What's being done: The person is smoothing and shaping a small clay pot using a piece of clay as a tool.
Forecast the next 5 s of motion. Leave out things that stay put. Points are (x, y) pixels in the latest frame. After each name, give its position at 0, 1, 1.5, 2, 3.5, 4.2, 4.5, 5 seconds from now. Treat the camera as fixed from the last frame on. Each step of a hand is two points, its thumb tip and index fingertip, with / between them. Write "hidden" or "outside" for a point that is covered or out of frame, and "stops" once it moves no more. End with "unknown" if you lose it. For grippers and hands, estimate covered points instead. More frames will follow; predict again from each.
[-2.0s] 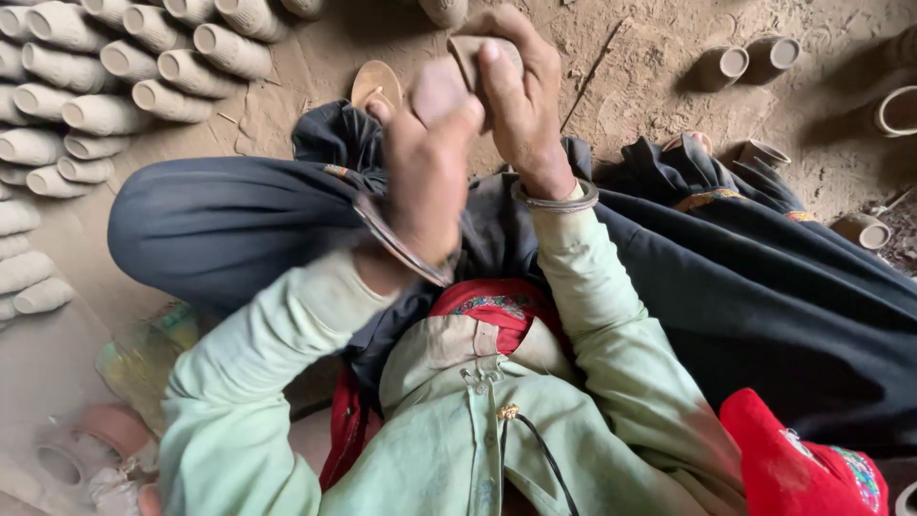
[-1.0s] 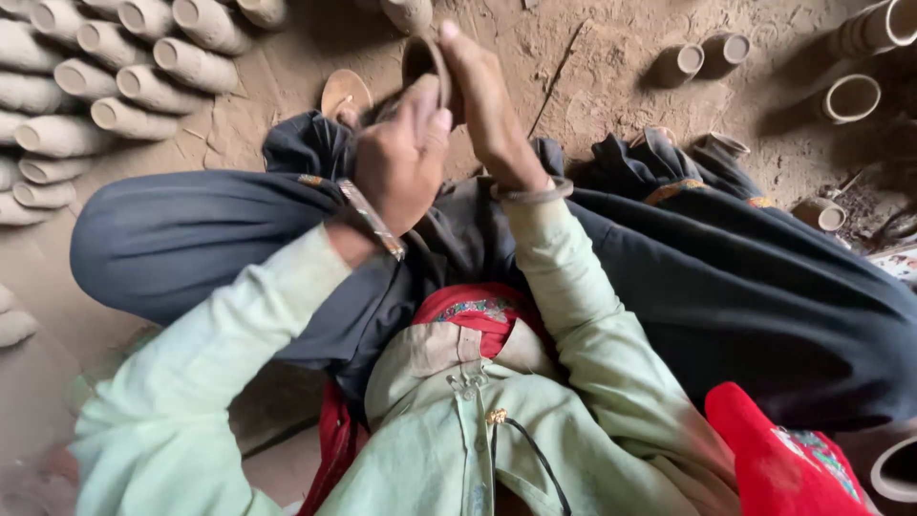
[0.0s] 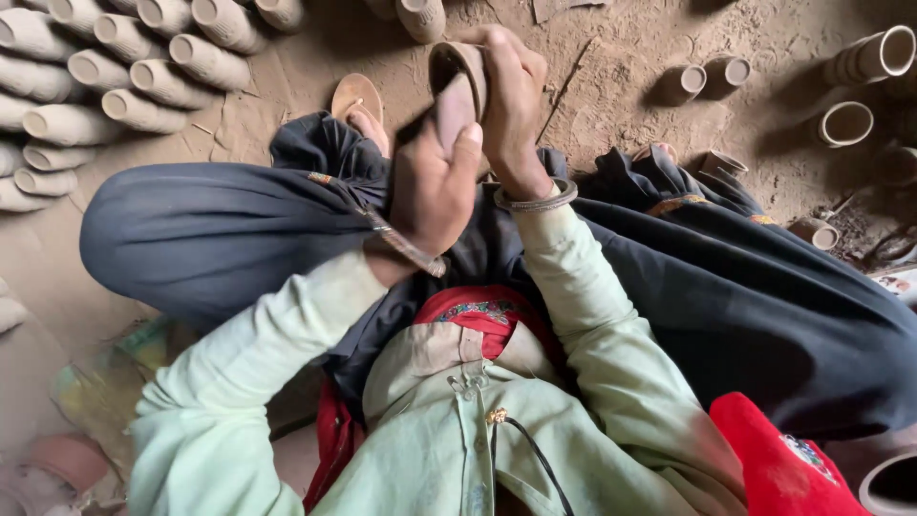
small patterned clay pot: (461, 80) (515, 84) (518, 99) hidden (433, 117) (439, 82) (450, 74) (444, 61)
clay-dusted sandpaper sheet: (451, 112) (481, 106) (318, 35) (377, 20) (337, 42) (346, 50) (350, 50) (354, 52)
left hand: (462, 125)/(475, 91) (496, 138)/(512, 109) outside outside (268, 5)/outside (286, 13)/outside (297, 18)/outside (315, 35)/outside
right hand: (503, 53)/(470, 39) (532, 41)/(494, 56) (525, 44)/(478, 85) unknown

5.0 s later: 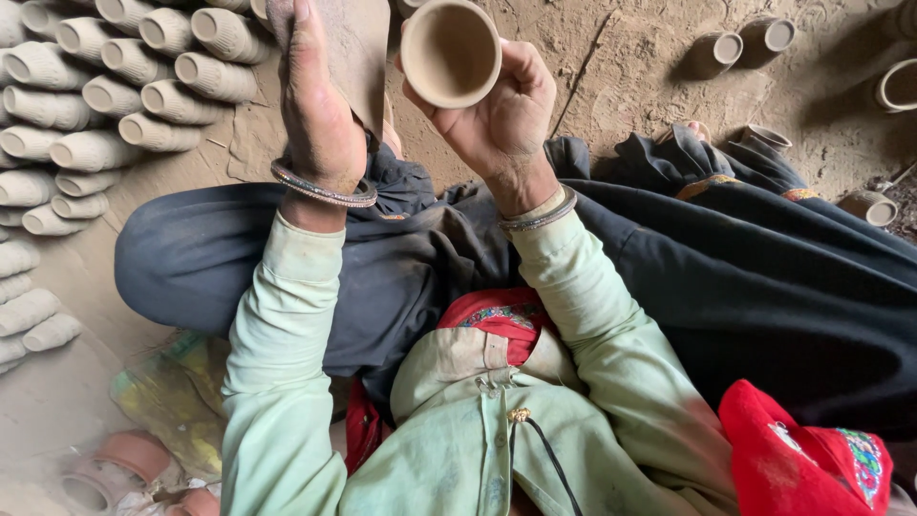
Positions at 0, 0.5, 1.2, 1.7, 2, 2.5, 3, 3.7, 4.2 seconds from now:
small patterned clay pot: (450, 54) (524, 44) (518, 37) (465, 42) (467, 44) (468, 40) (441, 55) (467, 71) (439, 84)
clay-dusted sandpaper sheet: (355, 50) (377, 42) (381, 45) (390, 38) (388, 46) (391, 51) (374, 54) (438, 67) (386, 9)
left hand: (313, 38)/outside (368, 69)/(358, 24) (370, 62)/(372, 26) (410, 86)/(403, 34) (386, 61)/(416, 27) (393, 83)/(393, 30) (354, 75)/(371, 29) (450, 90)/(439, 15) (401, 26)/outside
right hand: (504, 39)/(440, 8) (567, 35)/outside (593, 20)/outside (534, 35)/(479, 4) (529, 31)/(473, 8) (461, 83)/(469, 25) (445, 114)/(445, 56) (448, 109)/(452, 89) (444, 131)/(445, 94)

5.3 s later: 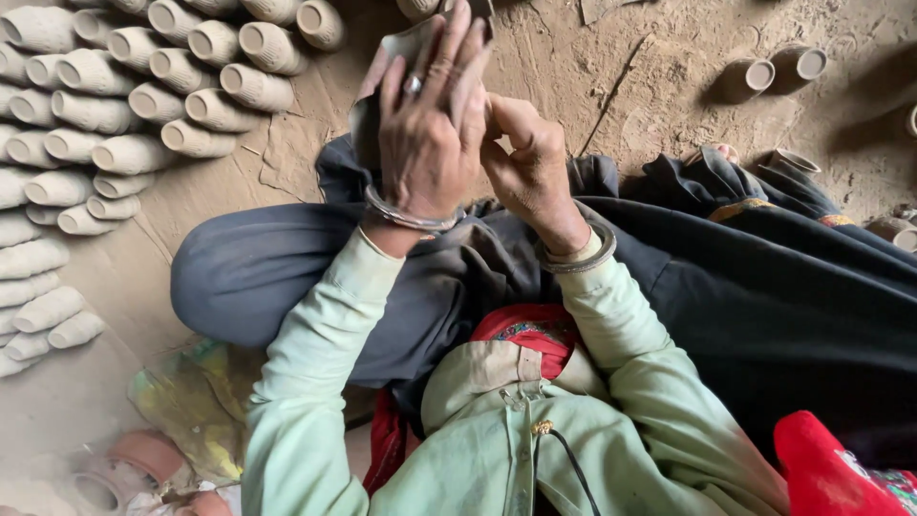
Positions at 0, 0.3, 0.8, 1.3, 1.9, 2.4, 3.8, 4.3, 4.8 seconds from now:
small patterned clay pot: (484, 100) (480, 97) (466, 111) (475, 112) (484, 116) (465, 123) (457, 125) (464, 121) (482, 90)
clay-dusted sandpaper sheet: (430, 79) (441, 77) (421, 74) (436, 66) (421, 93) (424, 82) (422, 74) (409, 73) (415, 69)
left hand: (483, 108)/(488, 46) (476, 111)/(479, 55) (411, 92)/(445, 91) (442, 94)/(464, 70) (478, 122)/(479, 66) (418, 102)/(449, 96) (407, 88)/(437, 54) (376, 78)/(413, 39) (397, 99)/(425, 62)
right hand: (478, 135)/(481, 126) (474, 136)/(479, 106) (472, 163)/(468, 105) (478, 158)/(472, 120) (473, 150)/(472, 129) (470, 166)/(463, 120) (466, 166)/(458, 125) (491, 163)/(473, 114) (531, 94)/(486, 70)

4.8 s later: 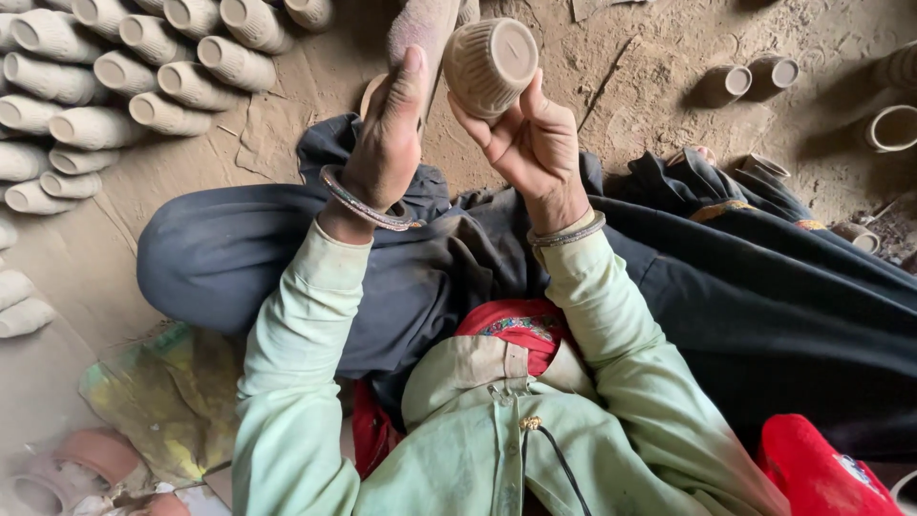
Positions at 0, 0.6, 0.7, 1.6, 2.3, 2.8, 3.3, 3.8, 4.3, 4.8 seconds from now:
small patterned clay pot: (491, 66) (517, 47) (518, 45) (526, 46) (542, 38) (520, 44) (541, 43) (530, 48) (526, 32) (519, 48)
clay-dusted sandpaper sheet: (426, 36) (432, 78) (434, 78) (437, 85) (445, 74) (403, 50) (443, 86) (415, 76) (433, 73) (415, 73)
left hand: (406, 66)/(435, 30) (474, 123)/(476, 56) (492, 118)/(488, 54) (497, 113)/(497, 61) (498, 103)/(501, 44) (432, 57)/(431, 13) (495, 104)/(512, 46) (495, 84)/(504, 25) (491, 92)/(502, 34) (485, 79)/(500, 20)
right hand: (543, 74)/(496, 45) (528, 87)/(514, 42) (523, 85)/(519, 49) (530, 78)/(527, 48) (535, 67)/(537, 44) (549, 72)/(534, 22) (543, 73)/(539, 40) (537, 67)/(533, 36) (528, 57)/(522, 29) (525, 56)/(519, 35)

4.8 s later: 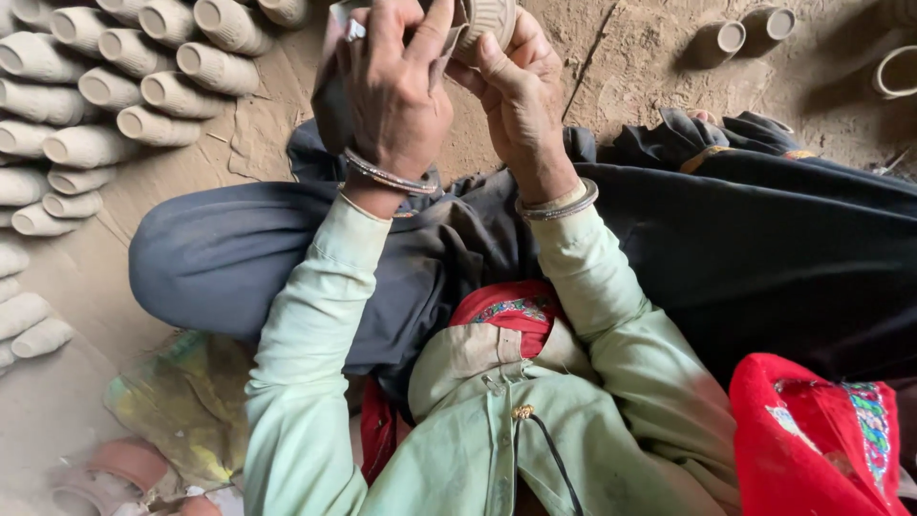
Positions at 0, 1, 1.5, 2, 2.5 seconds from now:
small patterned clay pot: (484, 23) (493, 31) (474, 34) (514, 72) (536, 95)
clay-dusted sandpaper sheet: (375, 57) (375, 60) (296, 38) (407, 67) (387, 56)
left hand: (450, 58)/outside (460, 57)/(458, 7) (341, 17)/(326, 41) (405, 77)/(413, 63) (390, 66)/(402, 42)
right hand: (491, 31)/(483, 9) (496, 33)/(489, 20) (524, 40)/outside (566, 28)/(491, 27) (577, 49)/(506, 62)

